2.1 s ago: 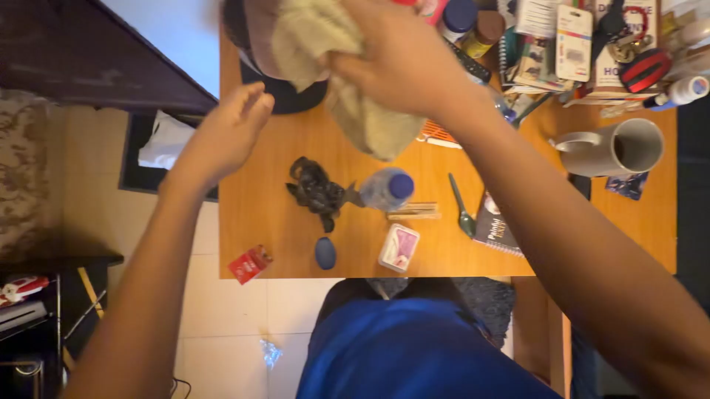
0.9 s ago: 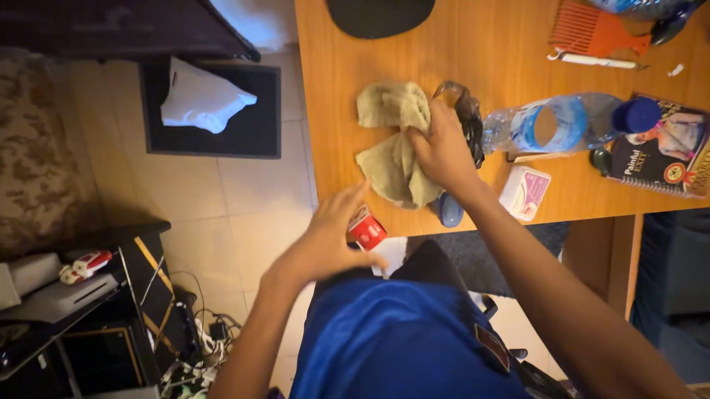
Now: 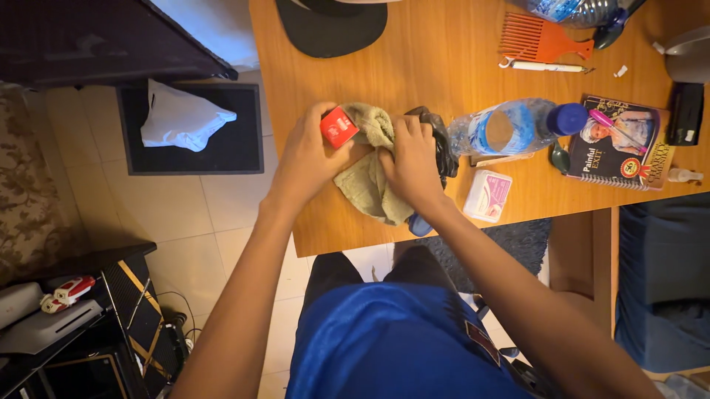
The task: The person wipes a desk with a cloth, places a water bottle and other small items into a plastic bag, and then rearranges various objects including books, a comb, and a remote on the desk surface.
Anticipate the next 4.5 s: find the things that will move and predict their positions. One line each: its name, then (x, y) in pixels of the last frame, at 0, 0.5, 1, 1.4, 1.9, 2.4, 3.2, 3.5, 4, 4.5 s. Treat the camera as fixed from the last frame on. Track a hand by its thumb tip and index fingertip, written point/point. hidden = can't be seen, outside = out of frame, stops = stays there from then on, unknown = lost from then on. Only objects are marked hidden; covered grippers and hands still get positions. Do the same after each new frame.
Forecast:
beige cloth: (369, 172) (354, 189) (352, 191) (351, 204) (351, 214) (356, 209) (347, 165) (346, 216) (349, 223) (344, 158)
small red carton: (338, 126) (315, 178) (313, 206) (304, 170) (324, 107) (308, 125) (439, 175) (400, 140) (453, 129) hidden
crumpled black plastic bag: (437, 142) (437, 142) (437, 142) (437, 142) (437, 142) (437, 142) (431, 156) (402, 106) (458, 95) hidden
clear water bottle with blue cap: (510, 127) (510, 127) (510, 127) (510, 127) (510, 127) (510, 127) (510, 127) (510, 127) (510, 127) (526, 135)
left hand: (347, 146)/(331, 108) (324, 188)/(317, 153) (337, 205)/(316, 171) (340, 169)/(317, 135) (348, 120)/(327, 73) (339, 132)/(308, 95) (444, 194)/(430, 163) (419, 166)/(389, 90) (476, 155)/(463, 67) (540, 154)/(558, 105)
right hand: (384, 152)/(388, 117) (362, 190)/(346, 148) (358, 205)/(355, 163) (353, 211)/(352, 169) (341, 205)/(360, 170) (345, 206)/(359, 169) (345, 205)/(355, 170) (340, 200)/(358, 174) (341, 201)/(353, 175) (343, 200)/(352, 171)

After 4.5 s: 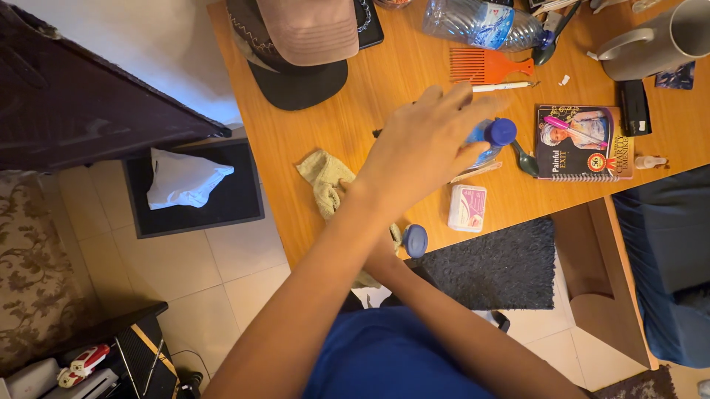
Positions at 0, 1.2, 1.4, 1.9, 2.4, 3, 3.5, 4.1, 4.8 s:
beige cloth: (331, 188) (352, 226) stops
small red carton: hidden (324, 141) (306, 141) (312, 91) (337, 41) (359, 36) (366, 18) hidden hidden
clear water bottle with blue cap: (484, 140) (340, 126) (329, 123) (324, 63) outside outside outside outside outside
small jar with blue lid: (415, 241) (416, 238) (407, 199) (400, 77) (403, 28) outside outside outside outside
left hand: (486, 151)/(489, 109) (357, 128)/(339, 100) (338, 126)/(324, 98) (343, 73)/(322, 42) (375, 23)/outside (393, 12)/outside outside outside outside
right hand: (335, 227)/(339, 199) (406, 240)/(417, 216) (400, 207)/(411, 178) (397, 94)/(406, 60) (396, 50)/(411, 12) (394, 20)/outside (427, 12)/outside outside outside

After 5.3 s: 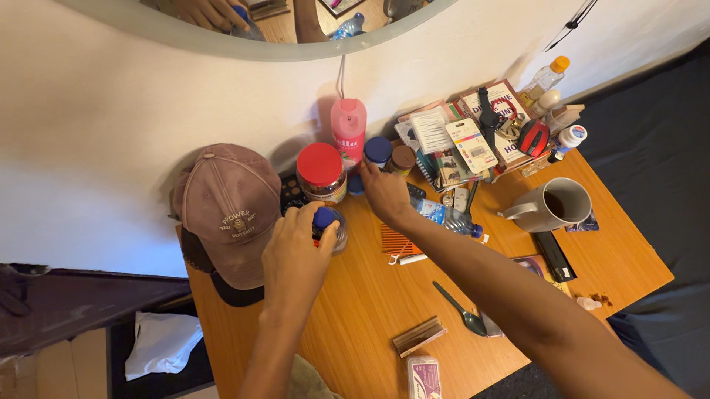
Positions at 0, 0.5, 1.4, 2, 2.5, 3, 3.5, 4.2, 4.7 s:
small red carton: hidden hidden (317, 374) outside (316, 397) outside (353, 398) (386, 371) (465, 346)
crumpled black plastic bag: hidden hidden hidden (294, 370) (303, 361) hidden hidden (377, 348) (457, 318)
clear water bottle with blue cap: (330, 228) (332, 220) (348, 330) (333, 369) (338, 368) (339, 380) (350, 377) (411, 356) (501, 341)
black remote control: (414, 191) (397, 187) stops
bundle of brown wooden sticks: (418, 336) (418, 336) (418, 336) (418, 336) (418, 336) (418, 336) (418, 336) (418, 336) (434, 339)
left hand: (335, 227)/(319, 207) (340, 219)/(324, 199) (352, 358)/(330, 314) (274, 361)/(287, 344) (280, 359)/(310, 342) (297, 348)/(323, 348) (301, 359)/(343, 335) (364, 371)/(364, 355) (425, 348)/(423, 334)
right hand: (372, 181)/(365, 163) (374, 183)/(366, 154) (349, 353)/(348, 308) (356, 373)/(326, 380) (351, 372)/(330, 371) outside/(328, 368) outside/(340, 366) (420, 378)/(391, 354) (515, 360)/(481, 343)

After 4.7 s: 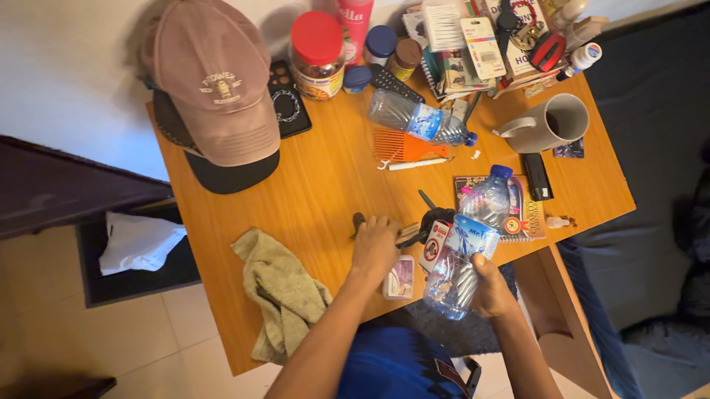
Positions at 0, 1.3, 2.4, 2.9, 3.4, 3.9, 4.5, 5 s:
small red carton: (435, 245) (437, 245) (323, 245) (273, 290) hidden hidden (211, 346) (284, 370)
crumpled black plastic bag: (433, 221) (432, 220) (310, 225) (259, 263) hidden hidden hidden hidden
clear water bottle with blue cap: (469, 244) (471, 240) (345, 225) (298, 265) (187, 295) (111, 303) (219, 298) (318, 326)
white plastic bag with red print: (136, 244) (136, 244) (136, 244) (136, 244) (136, 244) (98, 293) outside (101, 363)
left hand: (396, 244)/(396, 232) (399, 231)/(391, 225) (295, 237)/(277, 217) (221, 262)/(220, 256) (186, 298)/(203, 297) (149, 287)/(155, 287) outside/(122, 373) (97, 353)/(166, 276)
right hand: (479, 258)/(449, 246) (484, 256)/(454, 247) (354, 233)/(334, 238) (289, 266)/(279, 253) (185, 304)/(193, 305) (109, 309)/(116, 306) (204, 308)/(214, 299) (314, 344)/(307, 296)

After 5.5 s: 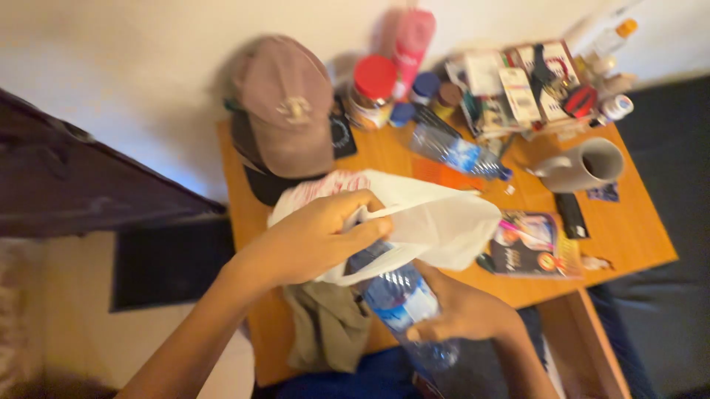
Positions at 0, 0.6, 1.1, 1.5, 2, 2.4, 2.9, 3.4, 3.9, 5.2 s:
small red carton: (371, 329) (452, 326) hidden hidden hidden (433, 363) hidden hidden hidden hidden
crumpled black plastic bag: hidden (442, 297) hidden hidden hidden (398, 340) (383, 296) (365, 241) (314, 242) hidden
clear water bottle with blue cap: (402, 301) (487, 319) (453, 334) (496, 340) (558, 374) (464, 325) (398, 256) (346, 224) (295, 217) hidden
clear water bottle with blue cap: (458, 153) (458, 153) (458, 153) (458, 153) (458, 153) (458, 153) (458, 153) (458, 153) (458, 153) (485, 222)
white plastic bag with red print: (399, 222) (444, 204) (432, 237) (415, 235) (438, 222) (403, 222) (383, 216) (372, 227) (306, 238) (359, 206)
left hand: (381, 231)/(375, 227) (408, 205)/(406, 209) (390, 179)/(401, 167) (385, 184)/(396, 165) (396, 173)/(409, 150) (413, 249)/(430, 227) (397, 249)/(415, 225) (325, 190)/(332, 164) (272, 193)/(275, 166) (352, 163)/(362, 154)
right hand: (413, 340)/(398, 270) (512, 331)/(473, 320) (459, 354)/(450, 307) (502, 355)/(494, 311) (559, 389)/(542, 344) (528, 305)/(484, 305) (426, 222)/(398, 224) (374, 247)/(355, 230) (449, 219)/(443, 213) (570, 197)/(550, 185)

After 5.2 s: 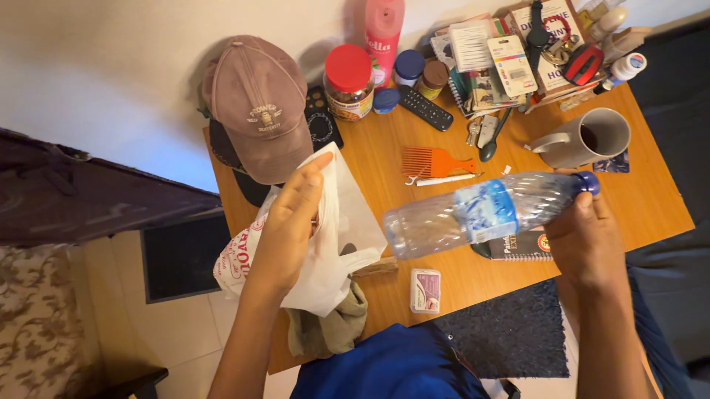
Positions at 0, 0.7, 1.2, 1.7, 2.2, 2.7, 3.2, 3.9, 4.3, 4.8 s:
crumpled black plastic bag: hidden (346, 252) (359, 253) (381, 247) (423, 190) (420, 181) (419, 187) (409, 208) (410, 210) (399, 214)
clear water bottle with blue cap: hidden (328, 264) (345, 261) (361, 258) (406, 196) (404, 192) (402, 200) (390, 223) (389, 224) hidden
clear water bottle with blue cap: (488, 211) (341, 219) (344, 229) (347, 225) (389, 170) (349, 175) (354, 178) (356, 195) (351, 195) (371, 212)
white plastic bag with red print: (316, 238) (324, 233) (347, 235) (367, 225) (416, 177) (395, 171) (398, 174) (394, 198) (393, 199) (383, 205)
spiral notebook: (521, 244) (521, 244) (521, 244) (521, 244) (521, 244) (525, 215) (525, 221) (497, 198) stops
tiny clear spray bottle: (598, 242) (598, 242) (598, 242) (598, 242) (598, 242) (598, 242) (598, 242) (584, 240) (556, 240) (472, 250)
left hand: (317, 178)/(334, 160) (315, 194)/(344, 182) (318, 200)/(344, 181) (326, 168)/(351, 156) (390, 126)/(401, 114) (325, 113)/(349, 102) (333, 137)/(360, 126) (336, 169)/(362, 155) (327, 166)/(356, 152) (342, 195)/(368, 180)
right hand: (581, 194)/(559, 177) (360, 231)/(359, 201) (379, 289)/(375, 276) (430, 238)/(421, 234) (514, 185)/(512, 179) (530, 215)/(535, 203) (513, 243)/(544, 227) (574, 231)/(598, 221) (556, 240)/(574, 229) (464, 254)/(482, 236)

